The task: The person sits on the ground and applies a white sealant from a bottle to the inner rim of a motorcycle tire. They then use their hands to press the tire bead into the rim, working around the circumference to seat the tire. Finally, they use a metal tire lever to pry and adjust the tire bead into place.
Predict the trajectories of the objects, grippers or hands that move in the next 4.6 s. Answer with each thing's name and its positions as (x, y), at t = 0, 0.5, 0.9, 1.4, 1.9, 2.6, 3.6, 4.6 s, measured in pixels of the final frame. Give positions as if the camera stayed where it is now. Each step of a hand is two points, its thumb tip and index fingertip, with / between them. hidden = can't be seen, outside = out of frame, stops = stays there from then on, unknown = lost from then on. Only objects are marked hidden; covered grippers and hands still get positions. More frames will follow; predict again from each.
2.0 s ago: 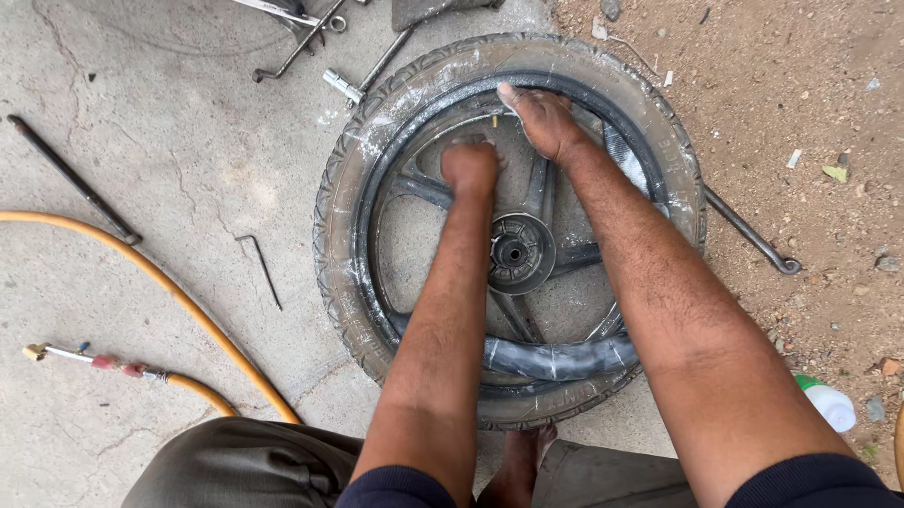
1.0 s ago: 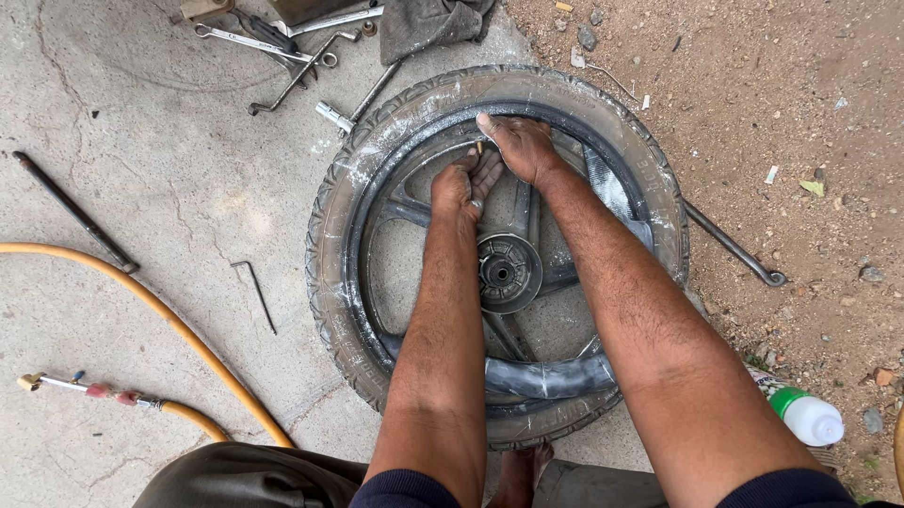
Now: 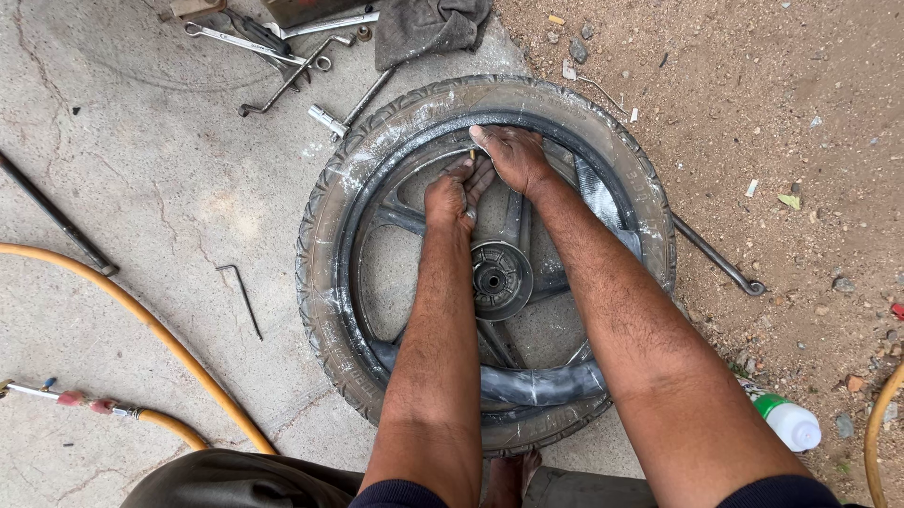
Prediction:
left hand: (467, 165)/(473, 158) (470, 163)/(476, 159) (474, 163)/(480, 158) (467, 167)/(475, 159) (470, 163)/(470, 156) (459, 179)/(456, 174) (470, 172)/(465, 175) (489, 171)/(477, 168)

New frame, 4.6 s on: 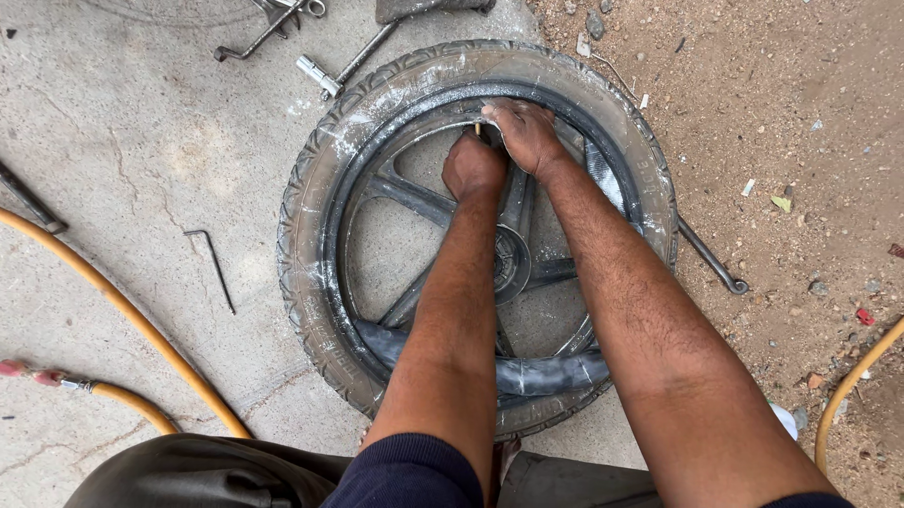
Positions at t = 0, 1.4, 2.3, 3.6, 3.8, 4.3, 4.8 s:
powdered gray inner tube: (545, 375) (532, 369) (533, 371) (529, 372) (531, 370) (532, 363) (524, 355)
left hand: (496, 145)/(482, 141) (472, 137)/(483, 134) (476, 132)/(486, 132) (475, 137)/(479, 138) (466, 129)/(473, 133) (476, 130)/(484, 126) (447, 132)/(460, 127)
right hand: (492, 108)/(492, 105) (491, 108)/(493, 102) (492, 110)/(496, 105) (494, 113)/(497, 103) (493, 112)/(499, 102) (489, 126)/(496, 92) (496, 128)/(493, 93)

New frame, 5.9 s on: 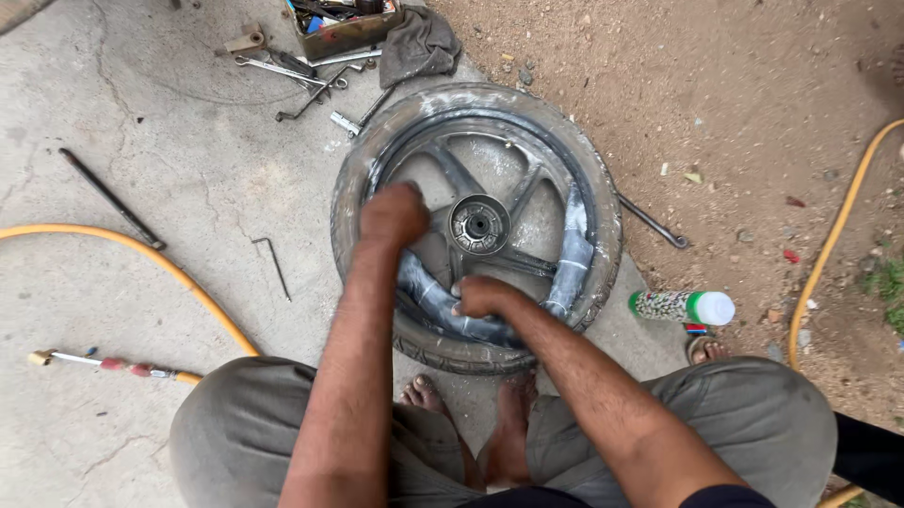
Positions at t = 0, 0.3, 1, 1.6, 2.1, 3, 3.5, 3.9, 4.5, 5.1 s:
powdered gray inner tube: (473, 325) (430, 286) (386, 262) (383, 255) (384, 222) (382, 216) (387, 248) (402, 270) (404, 278) (420, 294)
left hand: (420, 212)/(417, 201) (481, 400)/(480, 366) (433, 390)/(430, 337) (445, 373)/(443, 329) (443, 374)/(445, 333) (444, 378)/(438, 335) (496, 355)/(485, 316) (434, 347)/(441, 314) (443, 396)/(438, 351) (454, 385)/(472, 301)
right hand: (455, 315)/(458, 298) (419, 258)/(415, 245) (476, 304)/(478, 291) (425, 296)/(454, 297) (448, 324)/(460, 326) (478, 312)/(508, 319) (481, 291)/(483, 289) (467, 313)/(483, 298) (406, 265)/(420, 257) (527, 290)/(535, 282)

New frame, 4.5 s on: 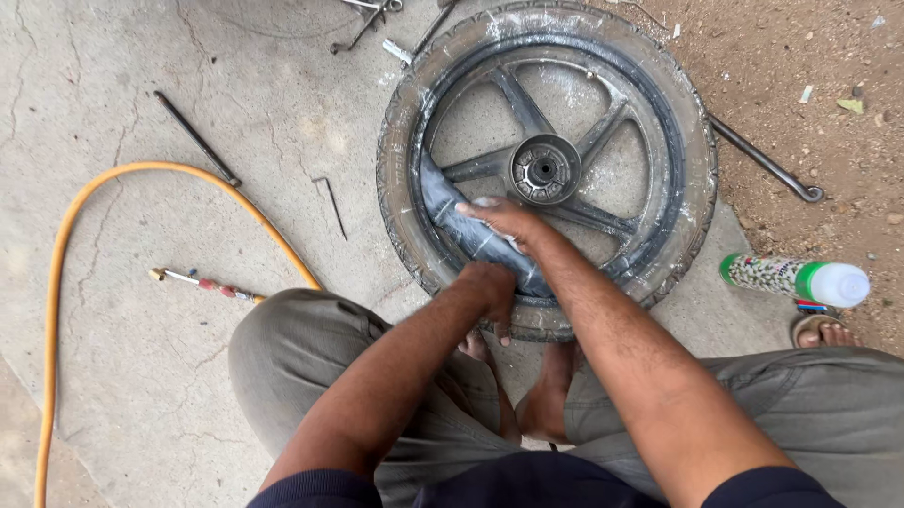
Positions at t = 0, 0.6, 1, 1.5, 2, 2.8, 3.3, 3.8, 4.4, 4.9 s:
motorcycle wheel with tire: (544, 171) (544, 163) (542, 169) (534, 173) (542, 172) (531, 147) (522, 152) (524, 154) (520, 155) (528, 161)
powdered gray inner tube: (463, 226) (482, 243) (464, 239) (453, 240) (455, 240) (462, 236) (534, 265) (539, 271) hidden hidden
left hand: (500, 346)/(498, 301) (513, 336)/(535, 249) (519, 343)/(515, 283) (516, 347)/(510, 296) (524, 349)/(509, 296) (540, 324)/(524, 277) (513, 319)/(524, 240) (498, 319)/(505, 271) (540, 328)/(535, 283) (493, 332)/(489, 285)
right hand: (466, 212)/(483, 206) (601, 240)/(611, 232) (589, 261)/(602, 240) (565, 275)/(610, 276) (548, 286)/(582, 289) (526, 244)/(560, 257) (551, 224)/(574, 242) (537, 242)/(574, 253) (523, 241)/(550, 251) (527, 256)/(566, 270)

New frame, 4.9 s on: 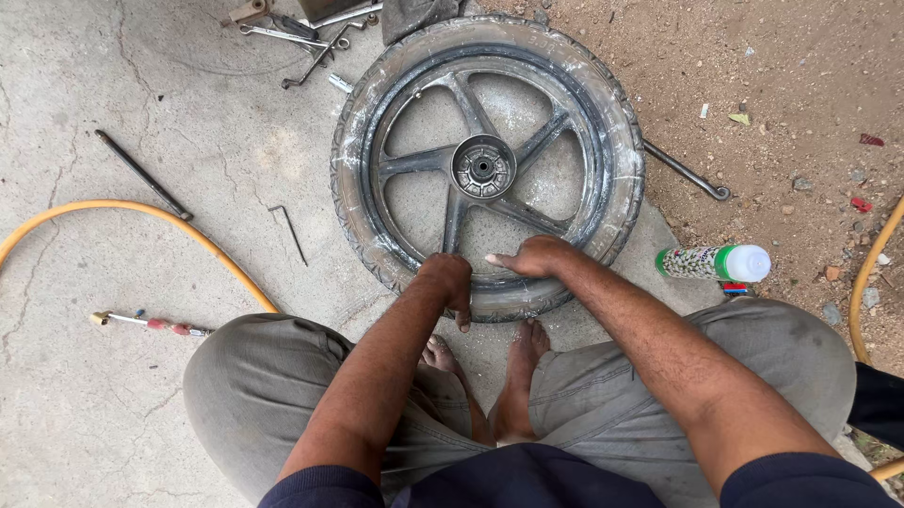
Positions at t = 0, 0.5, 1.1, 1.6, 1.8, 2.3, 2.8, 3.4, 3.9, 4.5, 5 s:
metal tire lever with ring end: (681, 168) (681, 168) (681, 168) (681, 168) (681, 168) (662, 139) (620, 4) (484, 135) (531, 161) (533, 175) (533, 175)
left hand: (460, 330)/(455, 287) (458, 322)/(452, 288) (438, 305)/(437, 273) (447, 225)/(423, 222) (396, 155)/(348, 144) (384, 172)/(319, 163) (390, 199)/(345, 206) (385, 194)/(346, 194) (377, 194)/(327, 181) (382, 159)/(322, 145) (383, 164)/(341, 173)
right hand: (489, 257)/(528, 270) (465, 254)/(481, 266) (490, 264)/(515, 265) (630, 93)/(624, 98) (670, 119)/(670, 115) (661, 142)/(661, 139) (642, 65)/(656, 70) (499, 198)/(518, 218) (528, 202)/(551, 192) (454, 245)/(439, 224) (449, 247)/(438, 222)

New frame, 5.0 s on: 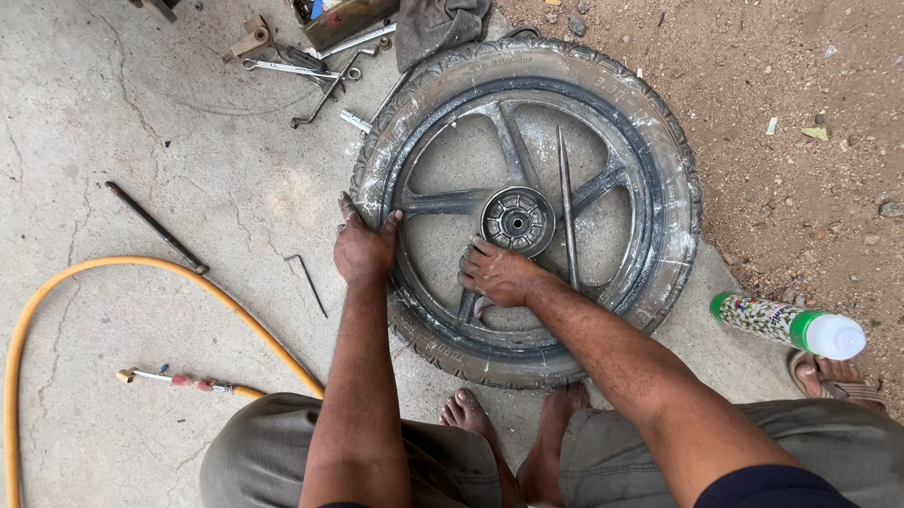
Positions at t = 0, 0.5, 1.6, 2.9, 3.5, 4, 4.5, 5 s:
motorcycle wheel with tire: (518, 219) (526, 235) (524, 224) (535, 195) (559, 201) (550, 228) (550, 241) (549, 242)
metal tire lever with ring end: (568, 212) (568, 212) (476, 245) (345, 265) (342, 215) (514, 227) (583, 284) (557, 287)
left hand: (403, 220)/(360, 226) (408, 237)/(362, 238) (407, 265)/(369, 261) (394, 241)/(386, 248) (377, 239)/(386, 266) (364, 252)/(371, 290) (360, 265)/(364, 301) (359, 269)/(370, 307)
right hand: (477, 303)/(465, 273) (480, 312)/(465, 279) (515, 281)/(534, 274) (275, 333)/(274, 330) (224, 193)/(232, 193) (555, 132)/(533, 171) (667, 215)/(622, 249) (625, 252)/(593, 288)

